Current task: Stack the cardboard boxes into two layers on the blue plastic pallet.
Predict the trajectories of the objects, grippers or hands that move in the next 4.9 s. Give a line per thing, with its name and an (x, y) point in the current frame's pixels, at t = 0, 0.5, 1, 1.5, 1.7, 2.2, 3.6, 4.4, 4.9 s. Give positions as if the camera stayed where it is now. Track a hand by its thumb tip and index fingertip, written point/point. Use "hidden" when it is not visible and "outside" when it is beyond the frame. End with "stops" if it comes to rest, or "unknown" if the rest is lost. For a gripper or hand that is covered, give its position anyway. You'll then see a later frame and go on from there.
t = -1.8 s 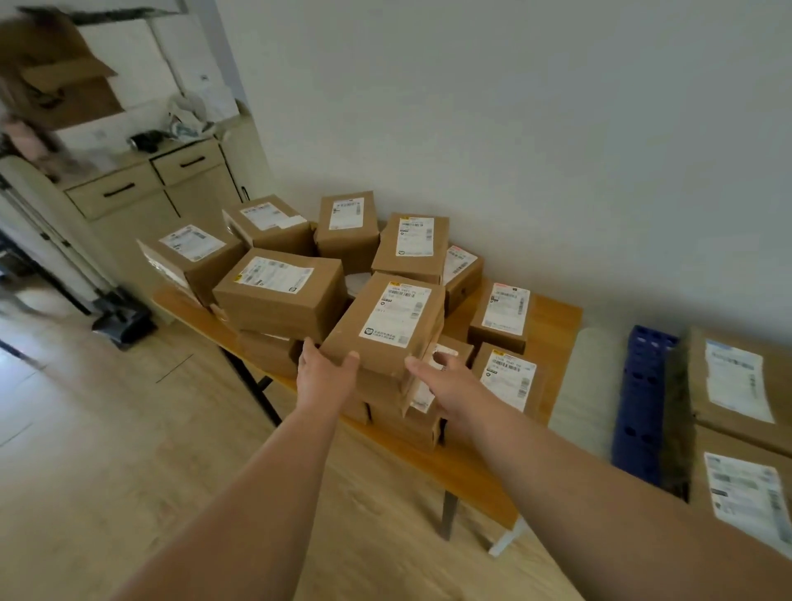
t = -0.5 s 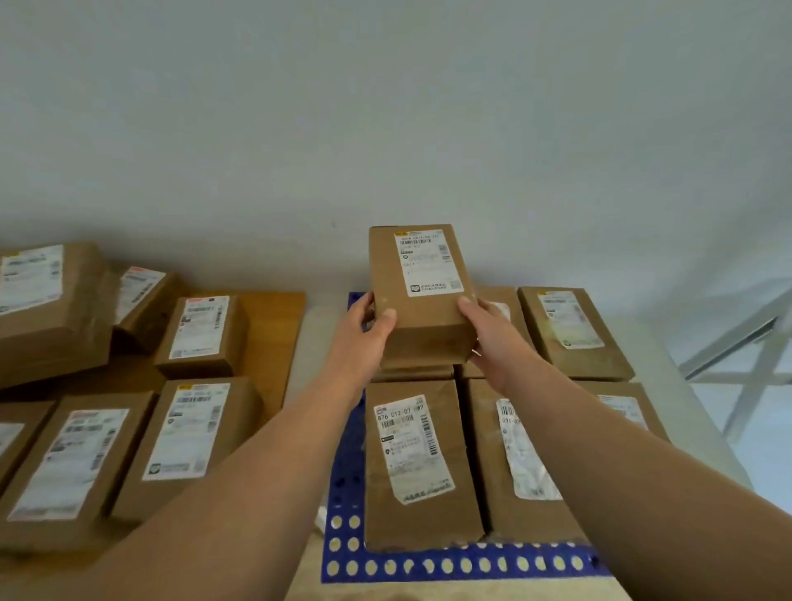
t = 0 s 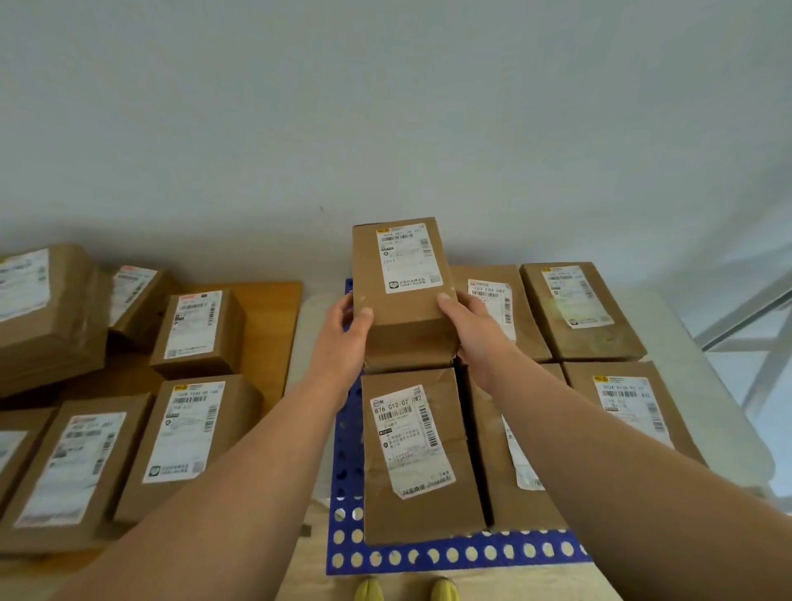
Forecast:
cardboard box with yellow-marked label: outside outside outside outside outside outside (355, 172) (549, 261) (521, 279)
left hand: (369, 303)/(357, 289) (369, 300)/(356, 286) (346, 288)/(329, 282) (221, 302)/(195, 292) (28, 354)/outside outside (323, 259)/(286, 244) (515, 265)/(487, 256) (487, 292)/(458, 264)
right hand: (438, 296)/(448, 292) (435, 295)/(446, 296) (456, 280)/(469, 283) (298, 255)/(303, 225) (144, 299)/(154, 268) outside (434, 297)/(492, 185) (575, 295)/(587, 272) (543, 308)/(556, 285)

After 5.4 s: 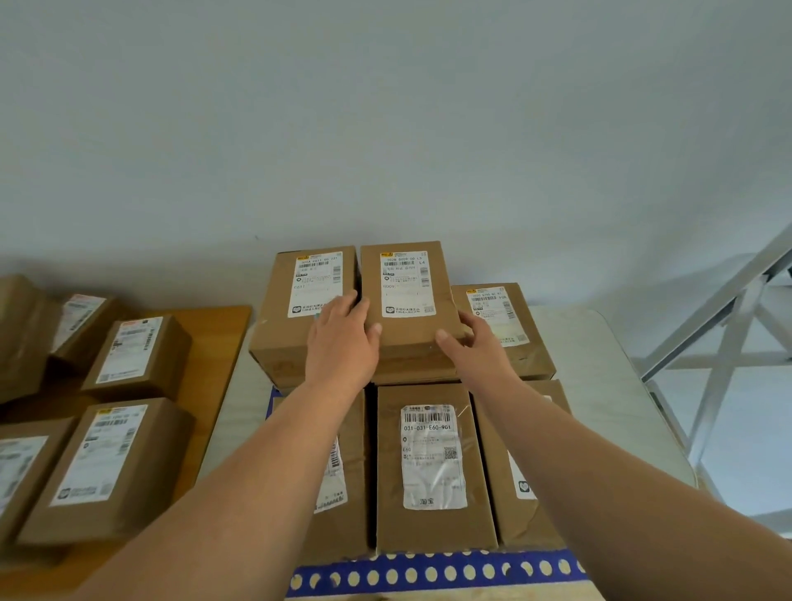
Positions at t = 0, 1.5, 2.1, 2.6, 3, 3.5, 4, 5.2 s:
cardboard box with yellow-marked label: (22, 335) (22, 335) (22, 335) (22, 335) (22, 335) (10, 333) (85, 218) (531, 276)
left hand: (377, 317)/(361, 289) (364, 314)/(340, 287) (163, 324)/(133, 294) outside outside outside outside (511, 296)/(486, 262)
right hand: (437, 329)/(456, 309) (450, 304)/(460, 285) (202, 317)/(205, 279) outside outside outside/(8, 320) (21, 245)/(80, 217) (555, 304)/(576, 295)

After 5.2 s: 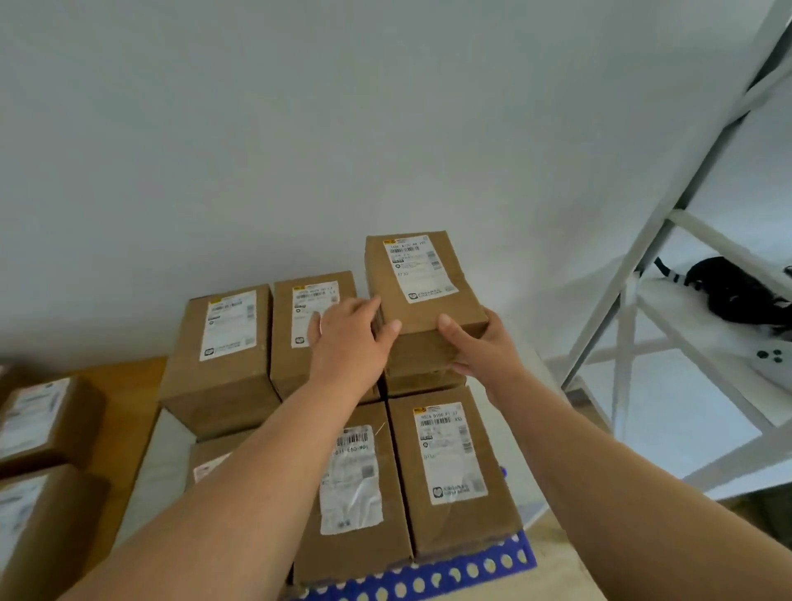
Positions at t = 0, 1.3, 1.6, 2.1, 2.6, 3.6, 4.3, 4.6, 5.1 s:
cardboard box with yellow-marked label: (423, 295) (411, 321) (411, 321) (409, 320) (411, 319) (327, 362) stops
left hand: (397, 315)/(377, 287) (388, 348)/(369, 318) (389, 350)/(369, 320) (387, 349)/(368, 321) (390, 345)/(369, 316) outside outside outside outside
right hand: (437, 317)/(462, 307) (468, 315)/(461, 333) (461, 316)/(453, 350) (459, 317)/(449, 354) (458, 311)/(461, 328) outside outside outside outside

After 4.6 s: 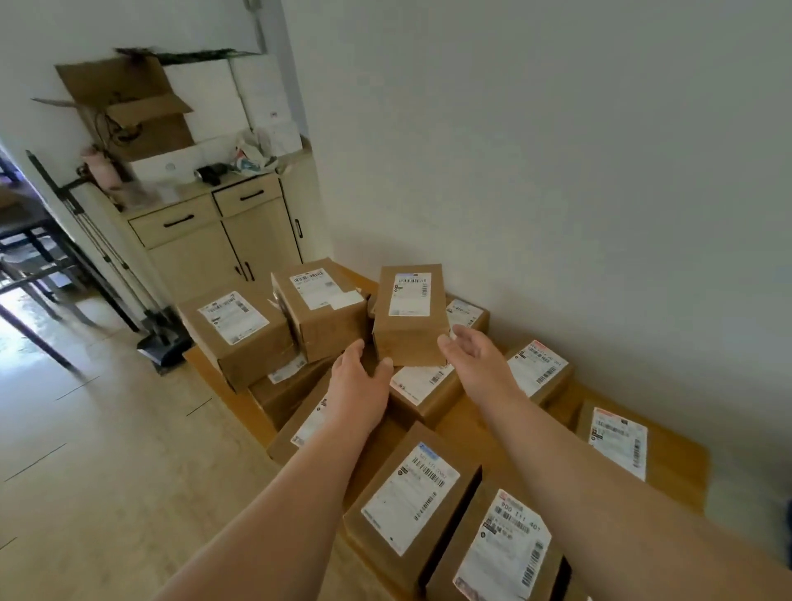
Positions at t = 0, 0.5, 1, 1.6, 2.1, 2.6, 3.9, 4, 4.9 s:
cardboard box with blue-marked label: (411, 311) (412, 305) (484, 297) outside hidden outside outside outside outside
left hand: (389, 353)/(357, 332) (388, 318)/(376, 316) (445, 323)/(443, 309) outside unknown
right hand: (439, 332)/(453, 319) (428, 314)/(449, 320) (506, 315)/(527, 324) outside unknown

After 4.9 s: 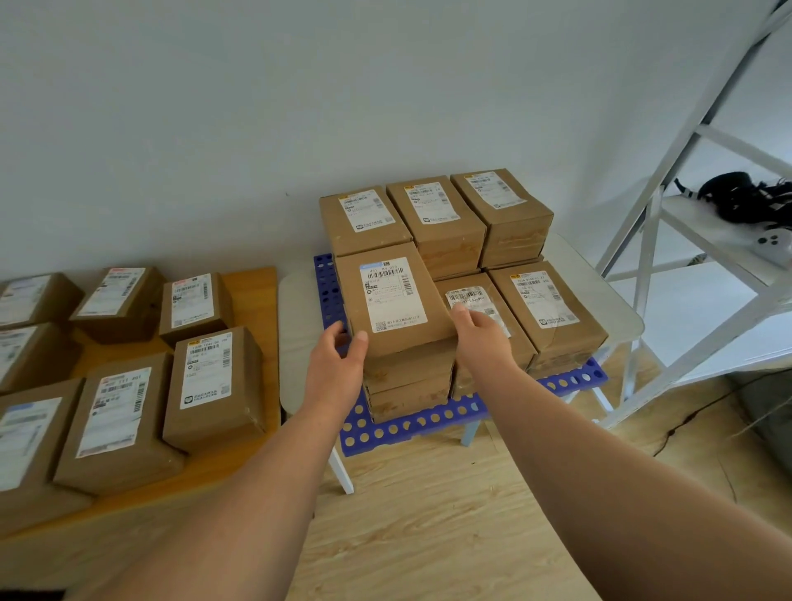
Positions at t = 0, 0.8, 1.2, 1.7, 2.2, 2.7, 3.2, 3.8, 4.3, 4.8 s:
cardboard box with white label: outside outside outside outside outside outside outside (527, 237) (506, 285) (496, 290)
left hand: (365, 327)/(345, 317) outside outside outside outside outside outside (425, 270)/(414, 249) (467, 300)/(454, 280) (474, 307)/(452, 283)
right hand: (461, 303)/(448, 317) (94, 294)/(99, 295) outside outside outside outside (21, 252)/(93, 246) (586, 275)/(589, 290) (562, 295)/(567, 314) (537, 301)/(543, 318)

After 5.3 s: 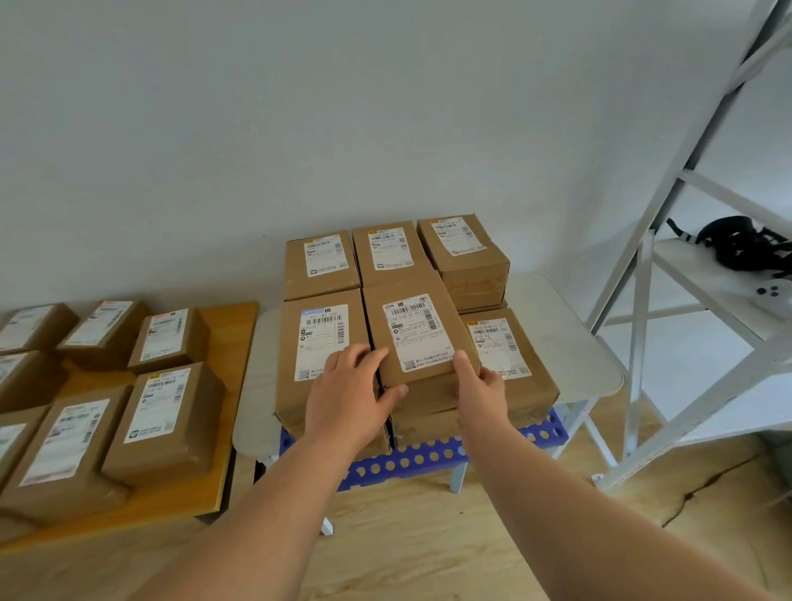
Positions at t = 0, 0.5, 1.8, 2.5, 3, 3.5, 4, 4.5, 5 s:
cardboard box with label and extra white sticker: outside outside outside outside outside outside outside (86, 281) (508, 341)
left hand: (404, 379)/(384, 338) (403, 382)/(379, 335) (287, 355)/(257, 316) outside outside outside outside (6, 339)/(58, 299) (423, 362)/(444, 360)
right hand: (461, 353)/(476, 367) (456, 352)/(473, 369) (364, 310)/(358, 291) outside outside outside outside (117, 348)/(199, 334) (581, 427)/(604, 425)

